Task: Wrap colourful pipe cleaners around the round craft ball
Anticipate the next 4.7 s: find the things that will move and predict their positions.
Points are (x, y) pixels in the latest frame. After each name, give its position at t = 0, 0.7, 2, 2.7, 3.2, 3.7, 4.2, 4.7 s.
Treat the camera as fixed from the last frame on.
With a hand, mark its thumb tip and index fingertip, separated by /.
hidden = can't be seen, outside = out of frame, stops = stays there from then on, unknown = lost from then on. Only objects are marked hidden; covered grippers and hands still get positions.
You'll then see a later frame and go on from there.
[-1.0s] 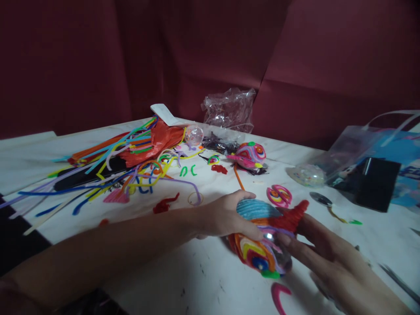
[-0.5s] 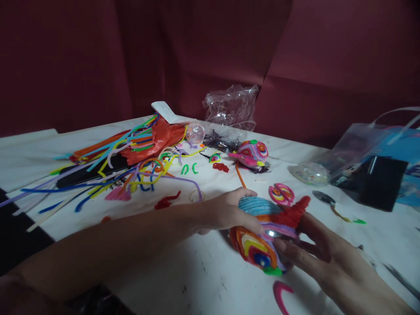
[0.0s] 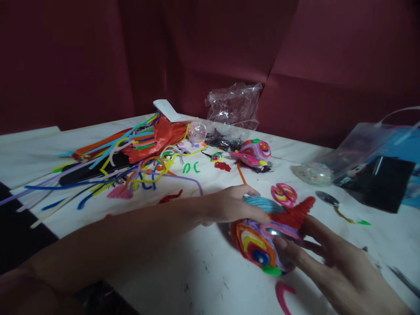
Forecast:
left hand: (275, 224)/(267, 206) (266, 236)/(264, 209) (261, 239)/(259, 209) (260, 239)/(258, 206) (259, 240)/(257, 205) (255, 237)/(257, 205) (254, 236)/(258, 204) (253, 229)/(256, 203)
right hand: (277, 229)/(275, 212) (276, 229)/(277, 212) (273, 242)/(271, 215) (273, 234)/(270, 210) (270, 238)/(267, 212) (271, 237)/(269, 212) (271, 235)/(268, 210) (268, 231)/(270, 206)

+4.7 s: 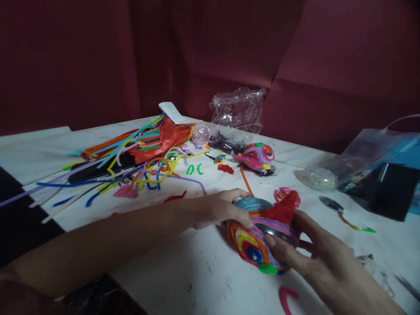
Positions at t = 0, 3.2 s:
craft ball wrapped in colourful pipe cleaners: (261, 234) (278, 239)
left hand: (258, 230)/(260, 206) (299, 256)/(269, 206)
right hand: (272, 234)/(274, 209) (293, 231)/(292, 240)

